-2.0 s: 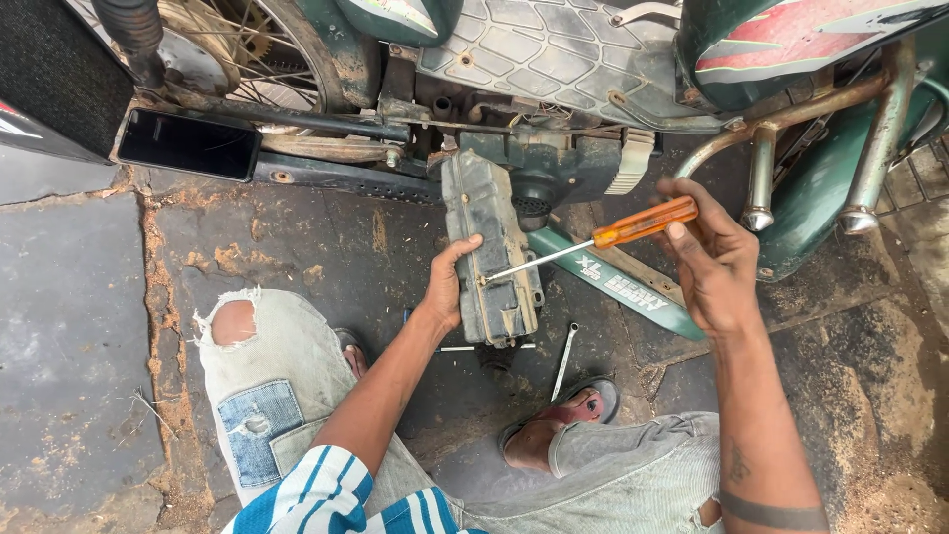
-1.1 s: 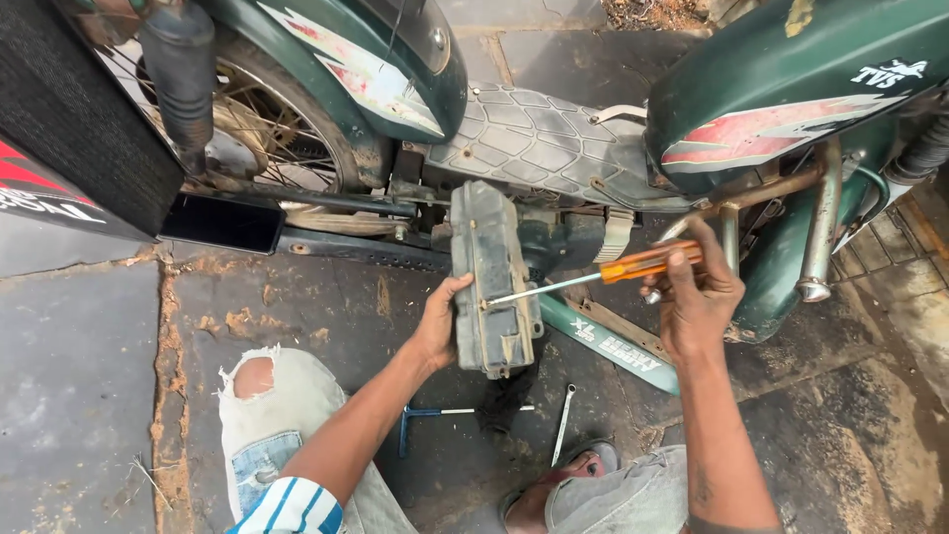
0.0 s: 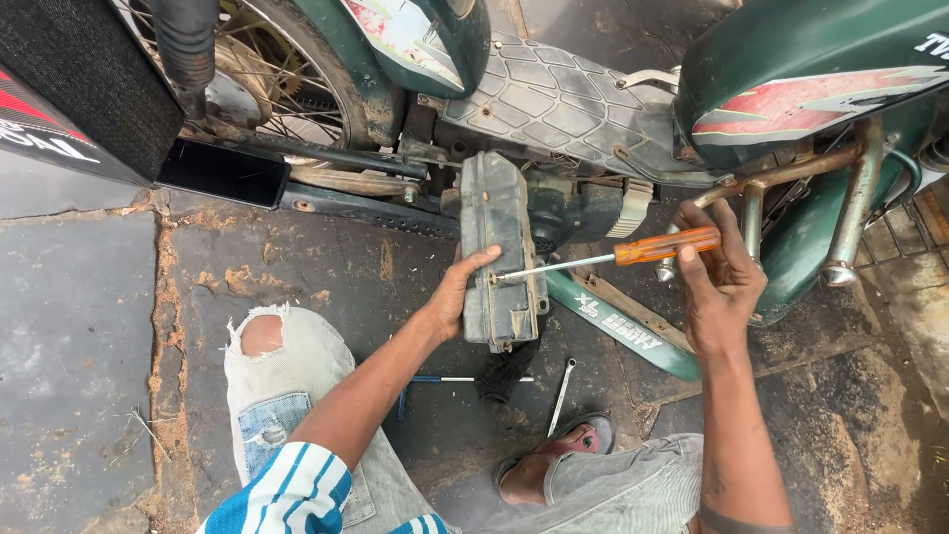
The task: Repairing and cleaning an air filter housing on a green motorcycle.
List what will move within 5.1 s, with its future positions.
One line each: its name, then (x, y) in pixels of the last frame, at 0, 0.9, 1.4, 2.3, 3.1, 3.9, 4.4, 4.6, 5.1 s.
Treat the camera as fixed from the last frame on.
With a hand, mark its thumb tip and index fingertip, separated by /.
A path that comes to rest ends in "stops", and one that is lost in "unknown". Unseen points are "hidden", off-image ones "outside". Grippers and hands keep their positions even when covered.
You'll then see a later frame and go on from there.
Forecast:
right hand: (683, 243)/(720, 200) (671, 253)/(701, 207) (671, 248)/(705, 201) (666, 249)/(696, 209) (661, 247)/(693, 208) (655, 249)/(704, 198) (660, 249)/(688, 210) stops

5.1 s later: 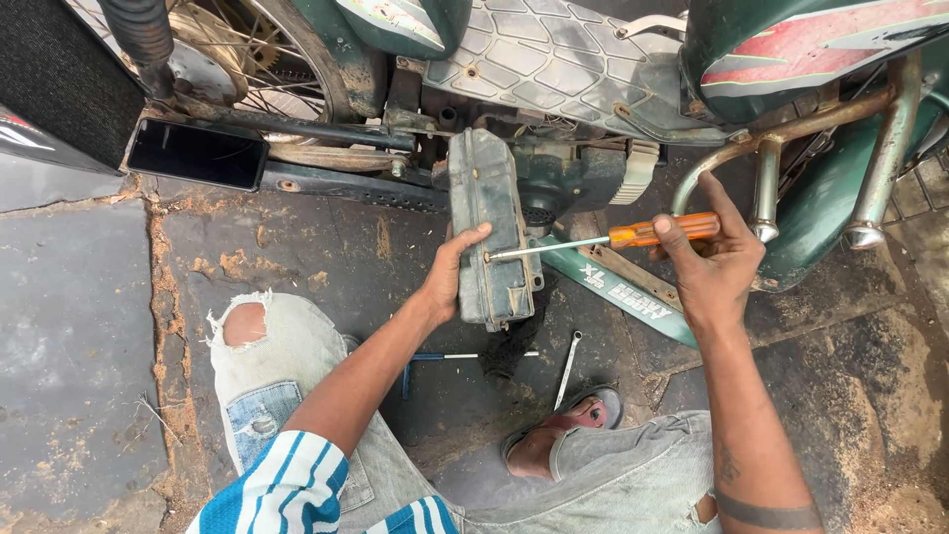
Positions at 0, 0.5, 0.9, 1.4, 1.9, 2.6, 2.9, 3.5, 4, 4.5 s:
grey plastic air filter housing: (489, 228) (487, 226) (486, 226) (488, 226) (487, 223) (488, 223) (486, 224) (484, 223) (473, 217) (472, 213)
orange-handled screwdriver: (607, 240) (604, 236) (602, 237) (605, 243) (603, 239) (602, 241) (599, 243) (594, 250) (578, 252) (577, 249)
left hand: (482, 229)/(492, 227) (481, 229)/(488, 225) (480, 226)/(502, 230) (482, 226)/(486, 220) (482, 227)/(484, 220) (485, 228)/(476, 216) (483, 227)/(470, 214) (481, 229)/(466, 212) (470, 227)/(459, 203) (473, 228)/(458, 202)
right hand: (659, 222)/(702, 173) (651, 220)/(685, 176) (648, 229)/(675, 188) (649, 229)/(665, 202) (649, 225)/(670, 190) (649, 227)/(666, 200) (642, 232)/(660, 205) (635, 240)/(649, 214) (619, 253)/(622, 232) (622, 261)/(627, 233)

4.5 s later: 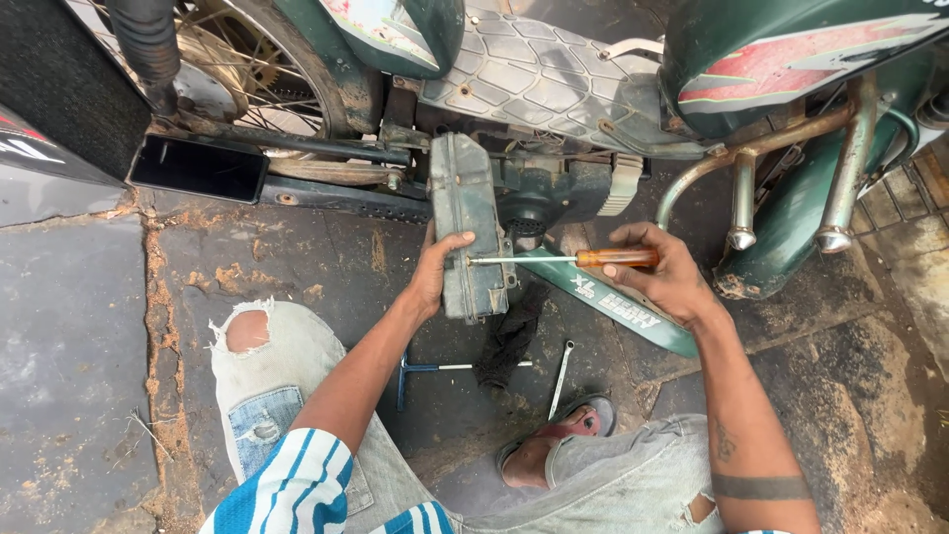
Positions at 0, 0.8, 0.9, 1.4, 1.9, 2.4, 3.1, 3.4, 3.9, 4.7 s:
grey plastic air filter housing: (467, 225) (472, 230) (470, 229) (480, 240) (480, 242) (489, 238) (513, 292) (513, 268) (520, 264) (478, 229)
orange-handled screwdriver: (568, 258) (572, 274) (568, 282) (569, 298) (565, 311) (687, 273) (545, 311) (578, 280) (574, 228) (624, 265)
left hand: (468, 238)/(453, 216) (465, 234)/(478, 222) (467, 234)/(469, 218) (479, 247)/(474, 224) (482, 255)/(464, 224) (482, 232)/(505, 241) (490, 230)/(546, 294) (444, 204)/(520, 227) (497, 248)/(536, 253) (457, 214)/(499, 218)
right hand: (611, 268)/(615, 242) (602, 297)/(610, 257) (594, 306)/(601, 267) (592, 328)/(596, 290) (578, 339)/(583, 305) (713, 275)/(723, 254) (558, 337)/(564, 258) (548, 324)/(580, 260) (583, 284)/(591, 257) (672, 237)/(712, 188)

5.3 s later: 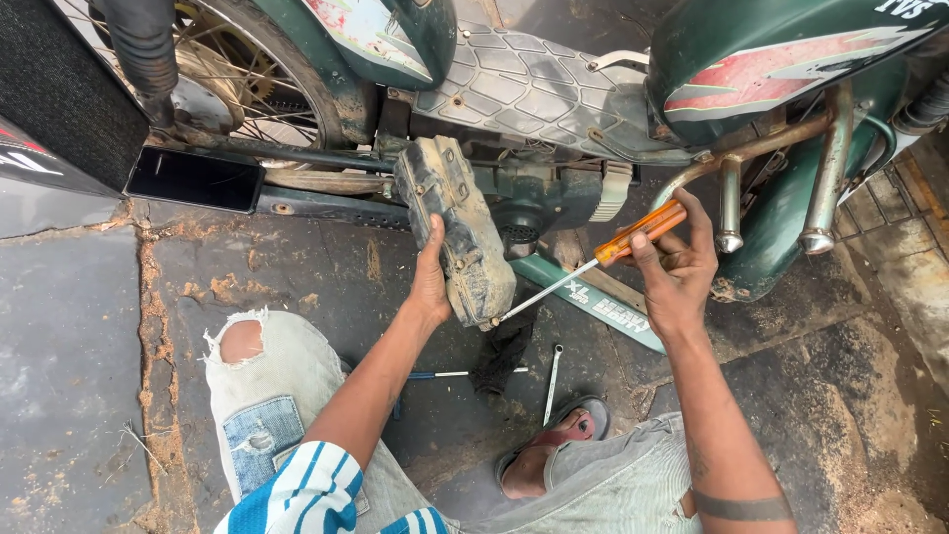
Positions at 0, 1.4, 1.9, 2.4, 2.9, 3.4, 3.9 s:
grey plastic air filter housing: (455, 231) (428, 275) (427, 254) (434, 249) (427, 256) stops
orange-handled screwdriver: (596, 261) (584, 262) (583, 261) (562, 267) (557, 270) (567, 281) (571, 282)
left hand: (433, 219)/(474, 220) (399, 258)/(451, 248) (408, 242)/(434, 238) (416, 238)/(442, 234) (402, 244)/(446, 236) (396, 241)/(442, 235) (393, 242)/(443, 235)
right hand: (635, 237)/(677, 192) (625, 238)/(640, 173) (638, 227)/(642, 175) (615, 222)/(618, 185) (590, 226)/(604, 190) (618, 252)/(628, 205) (613, 250)/(639, 203)

